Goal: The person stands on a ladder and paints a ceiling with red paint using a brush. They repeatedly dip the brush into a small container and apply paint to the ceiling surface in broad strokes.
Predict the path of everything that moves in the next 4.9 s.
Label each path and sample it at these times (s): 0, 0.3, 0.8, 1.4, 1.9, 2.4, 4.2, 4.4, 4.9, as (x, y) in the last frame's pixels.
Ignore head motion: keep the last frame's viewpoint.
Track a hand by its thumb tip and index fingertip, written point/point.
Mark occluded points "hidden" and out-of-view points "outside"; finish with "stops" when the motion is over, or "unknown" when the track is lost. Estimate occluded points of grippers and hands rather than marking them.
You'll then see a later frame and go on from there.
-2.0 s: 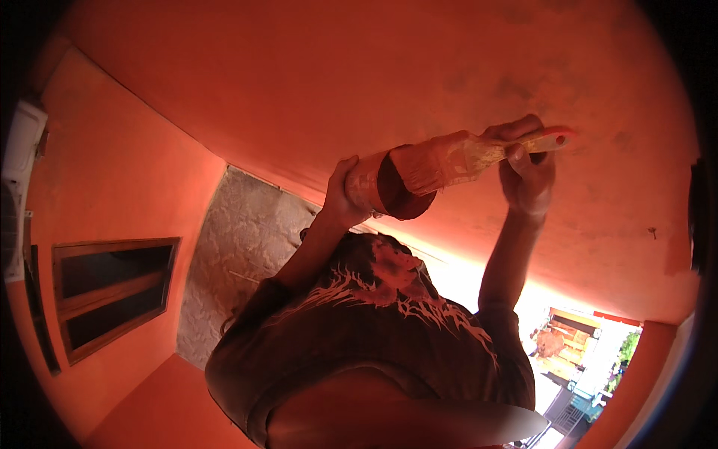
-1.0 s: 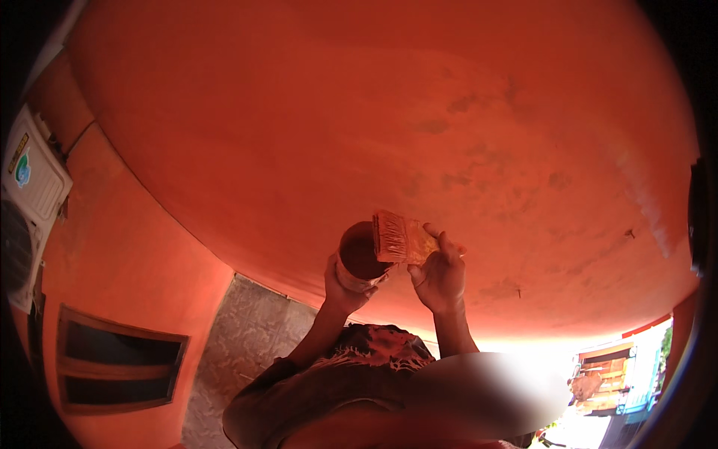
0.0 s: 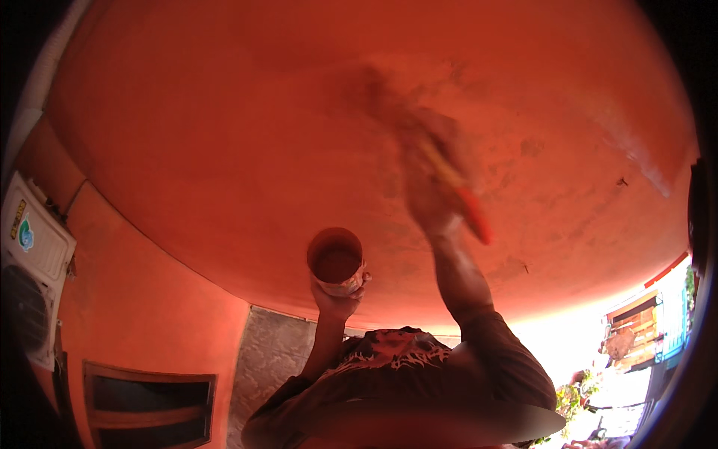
wide paintbrush with red-tipped handle: (426, 148) (603, 208) (283, 177) (590, 208) (365, 185) (519, 190) (430, 179) (613, 186) (293, 153)
small round paint container: (335, 262) (333, 263) (338, 269) (352, 261) (337, 261) (354, 270) (356, 263) (352, 261) (344, 272)
left hand: (311, 264)/(348, 251) (309, 261)/(347, 254) (314, 264)/(345, 258) (322, 259)/(361, 255) (316, 256)/(352, 251) (328, 262)/(365, 262) (342, 260)/(373, 261) (336, 259)/(370, 261) (325, 262)/(361, 265)
right hand: (428, 140)/(437, 120) (605, 197)/(611, 192) (288, 173)/(300, 158) (573, 181)/(577, 180) (358, 146)/(366, 136) (514, 187)/(528, 181) (461, 169)/(472, 128) (609, 179)/(614, 172) (282, 154)/(294, 147)

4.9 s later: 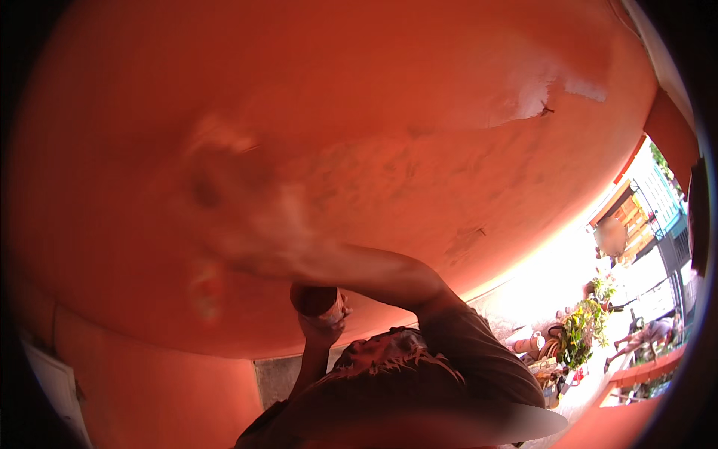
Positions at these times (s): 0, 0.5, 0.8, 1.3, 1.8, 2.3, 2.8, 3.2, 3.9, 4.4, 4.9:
wide paintbrush with red-tipped handle: (208, 213) (520, 117) (392, 166) (342, 125) (372, 179) (432, 164) (279, 255) (378, 191) (231, 278) (459, 181) (267, 223)
small round paint container: (317, 301) (313, 305) (326, 299) (315, 306) (325, 299) (323, 306) (342, 310) (327, 310) (329, 324) (326, 304) (315, 301)
left hand: (296, 299)/(331, 288) (295, 310)/(322, 291) (298, 306)/(328, 287) (295, 316)/(319, 294) (298, 306)/(326, 289) (302, 311)/(330, 295) (308, 309)/(333, 296) (306, 310)/(334, 297) (301, 312)/(325, 299) (301, 305)/(330, 294) (295, 304)/(323, 292)
right hand: (198, 219)/(207, 206) (509, 107)/(510, 98) (346, 150)/(352, 131) (334, 142)/(339, 122) (349, 189)/(347, 161) (430, 169)/(440, 147) (274, 249)/(264, 236) (360, 224)/(359, 212) (237, 290)/(218, 273) (412, 195)/(425, 177) (286, 229)/(277, 206)

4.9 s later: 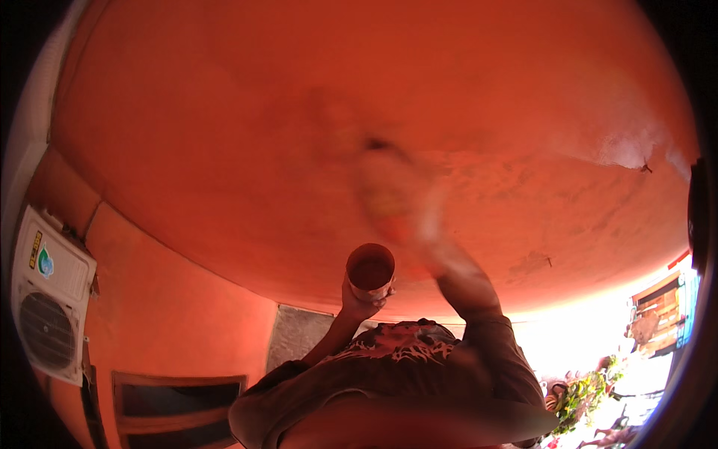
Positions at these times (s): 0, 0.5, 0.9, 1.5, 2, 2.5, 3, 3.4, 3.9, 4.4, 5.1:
wide paintbrush with red-tipped handle: (370, 174) (543, 177) (521, 157) (602, 184) (635, 224) (605, 189) (580, 185) (647, 215) (647, 159) (656, 165) (669, 186)
small round paint container: (370, 272) (383, 273) (379, 268) (388, 256) stops
left hand: (349, 268)/(382, 266) (365, 270)/(399, 267) (369, 268)/(401, 264) (378, 255)/(407, 260) stops
right hand: (388, 188)/(389, 160) (524, 154)/(531, 140) (501, 172)/(510, 117) (608, 176)/(607, 170) (634, 208)/(637, 206) (602, 183)/(608, 178) (582, 176)/(584, 172) (642, 198)/(645, 197) (646, 150)/(652, 144) (656, 163)/(660, 160) (664, 179)/(670, 177)

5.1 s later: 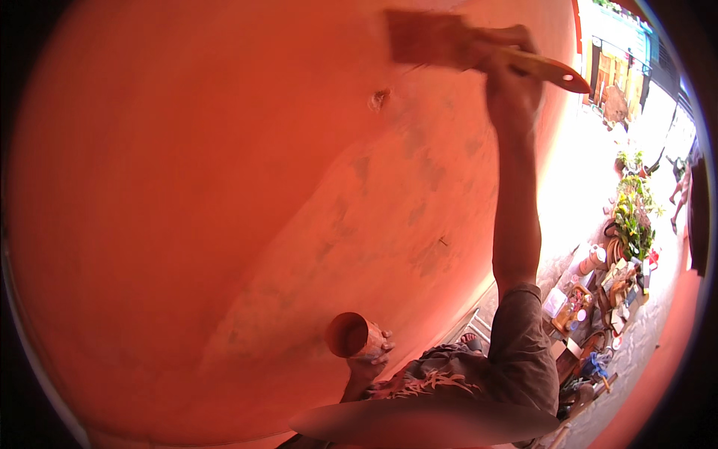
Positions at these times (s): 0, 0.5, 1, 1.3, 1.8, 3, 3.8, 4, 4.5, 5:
wide paintbrush with red-tipped handle: (482, 48) (524, 32) (462, 47) (525, 22) (535, 125) (458, 295) (429, 311) (434, 312) (412, 305) (421, 287)
small round paint container: (353, 336) (353, 339) (354, 332) (352, 337) (374, 318) (438, 312) (444, 315) (447, 316) (432, 313) (426, 300)
left hand: (345, 341)/(372, 325) (345, 338)/(373, 322) (345, 332)/(374, 318) (346, 329)/(375, 317) (360, 322)/(393, 308) (392, 293)/(437, 276) (403, 298)/(436, 280) (401, 303)/(439, 279) (390, 296)/(430, 273) (384, 297)/(423, 274)
right hand: (471, 50)/(474, 40) (518, 29)/(517, 25) (462, 47)/(463, 40) (517, 17)/(510, 13) (545, 135)/(541, 123) (453, 310)/(443, 301) (433, 318)/(433, 300) (438, 319)/(433, 301) (413, 314)/(410, 296) (426, 298)/(429, 288)

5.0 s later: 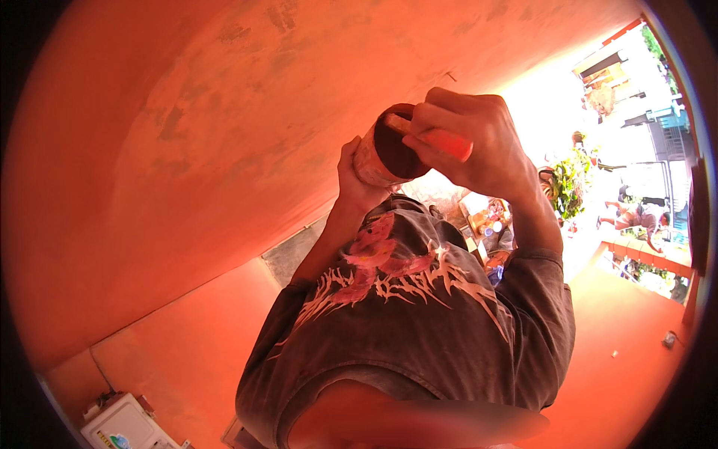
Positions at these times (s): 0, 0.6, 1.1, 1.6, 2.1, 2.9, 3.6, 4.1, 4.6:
wide paintbrush with red-tipped handle: (415, 129) (421, 128) (435, 136) (413, 143) (418, 139) (418, 116) (431, 124) (451, 99) (477, 57)
small round paint container: (390, 147) (397, 144) (399, 148) (402, 158) (412, 160) (401, 148) (410, 150) (380, 143) (354, 139)
left hand: (349, 133)/(394, 121) (355, 137)/(391, 129) (351, 137)/(386, 130) (352, 140)/(388, 130) (366, 138)/(397, 132) (354, 137)/(387, 131) (358, 135)/(399, 132) (335, 138)/(374, 126) (321, 141)/(367, 128)
right hand: (415, 141)/(425, 132) (420, 135)/(430, 132) (428, 144)/(439, 146) (426, 153)/(432, 137) (432, 154)/(433, 132) (403, 102)/(411, 95) (426, 105)/(426, 88) (486, 82)/(477, 76) (511, 64)/(487, 48)

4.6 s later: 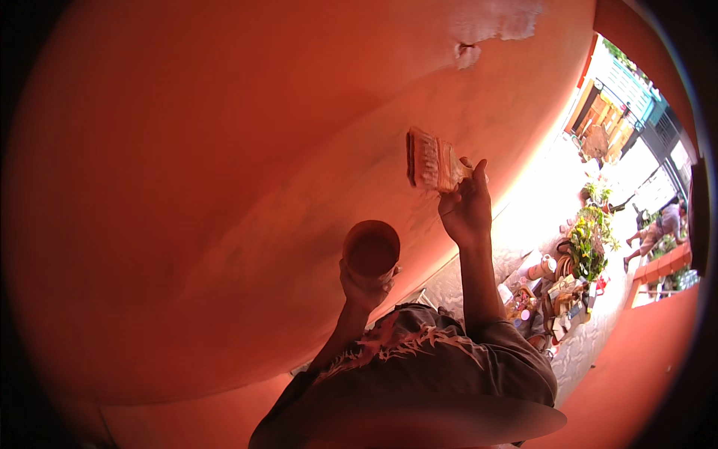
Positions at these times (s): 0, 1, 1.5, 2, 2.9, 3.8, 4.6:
wide paintbrush with red-tipped handle: (451, 167) (399, 180) (250, 274) (455, 135) (462, 110) (519, 61) (538, 52)
small round paint container: (371, 251) (353, 283) (298, 331) (312, 297) (297, 305) (300, 290) (302, 284)
left hand: (345, 255)/(381, 242) (328, 286)/(362, 267) (284, 340)/(301, 312) (294, 302)/(318, 279) (294, 302)/(319, 284) (293, 295)/(321, 280) (305, 280)/(333, 270)
right hand: (477, 164)/(458, 157) (437, 194)/(442, 175) (263, 288)/(264, 283) (453, 145)/(462, 147) (476, 120)/(472, 106) (514, 72)/(510, 69) (535, 53)/(532, 52)

